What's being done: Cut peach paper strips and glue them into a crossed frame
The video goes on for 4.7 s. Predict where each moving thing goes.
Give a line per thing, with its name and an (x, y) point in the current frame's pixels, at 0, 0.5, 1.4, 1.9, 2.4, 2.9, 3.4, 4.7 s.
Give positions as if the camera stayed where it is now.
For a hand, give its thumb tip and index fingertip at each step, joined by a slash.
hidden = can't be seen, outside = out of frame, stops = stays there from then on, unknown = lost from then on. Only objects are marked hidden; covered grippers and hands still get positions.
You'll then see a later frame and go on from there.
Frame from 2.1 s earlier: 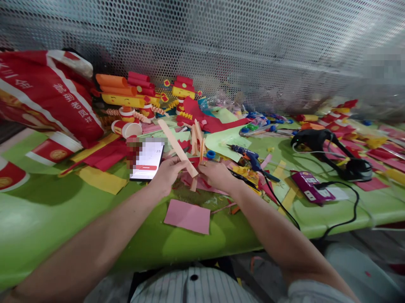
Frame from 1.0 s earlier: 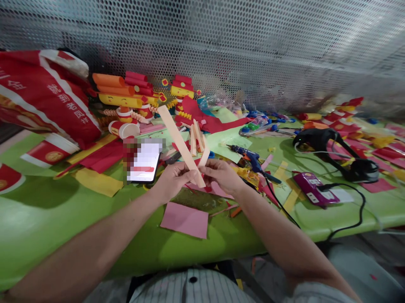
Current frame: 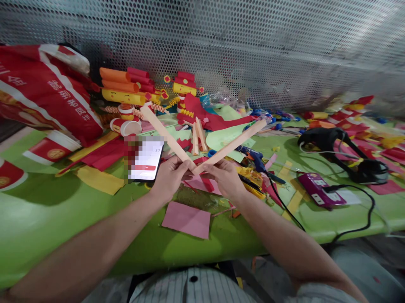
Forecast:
peach paper strip: (168, 139) (169, 140) (172, 135) (171, 132) (170, 132) (195, 142) (235, 219) (222, 203)
peach paper strip: (230, 147) (233, 146) (247, 149) (243, 151) (227, 149) (227, 150) (225, 147) (236, 147)
left hand: (194, 163)/(193, 168) (194, 163)/(194, 168) (203, 170)/(197, 165) (199, 170)/(196, 165) (200, 169)/(196, 165) (194, 163)/(198, 169) (203, 171)/(200, 180) (202, 177)/(202, 183)
right hand: (202, 165)/(203, 165) (200, 168)/(202, 166) (200, 167)/(201, 172) (200, 168)/(201, 170) (197, 169)/(196, 171) (198, 170)/(198, 172) (197, 171)/(198, 173) (197, 175)/(196, 178)

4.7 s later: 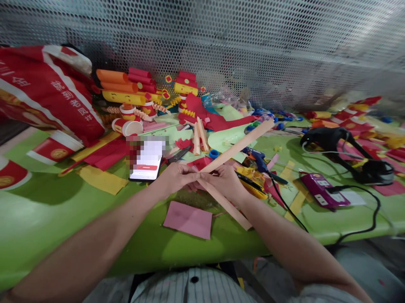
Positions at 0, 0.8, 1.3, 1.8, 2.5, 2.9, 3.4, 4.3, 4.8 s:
peach paper strip: (224, 203) hidden hidden hidden (235, 210) (236, 214) (241, 196) (248, 179) (247, 182)
peach paper strip: (238, 146) (202, 227) (186, 219) (176, 204) (171, 214) (168, 224) (164, 218) (171, 218) (178, 221)
left hand: (204, 177)/(203, 183) (196, 168)/(196, 177) (198, 165)/(199, 174) (204, 170)/(206, 174) (204, 177)/(197, 189) (205, 182)/(199, 191) (203, 174)/(199, 186) (203, 170)/(200, 178) (202, 170)/(197, 177)
right hand: (199, 175)/(198, 178) (201, 177)/(192, 169) (202, 176)/(193, 168) (207, 170)/(198, 165) (205, 172)/(208, 180) (203, 177)/(208, 183) (205, 172)/(204, 176) (207, 169)/(206, 166) (201, 173)/(201, 166)

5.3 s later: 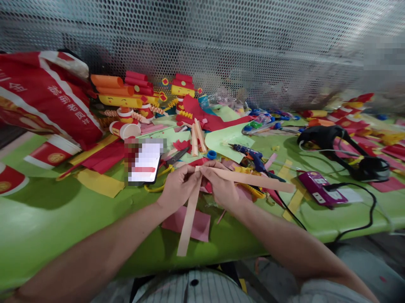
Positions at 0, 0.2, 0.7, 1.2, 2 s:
peach paper strip: (247, 178) (248, 179) (247, 181) (160, 187) (171, 180)
peach paper strip: (190, 215) (196, 216) (178, 218) (183, 217) (201, 219)

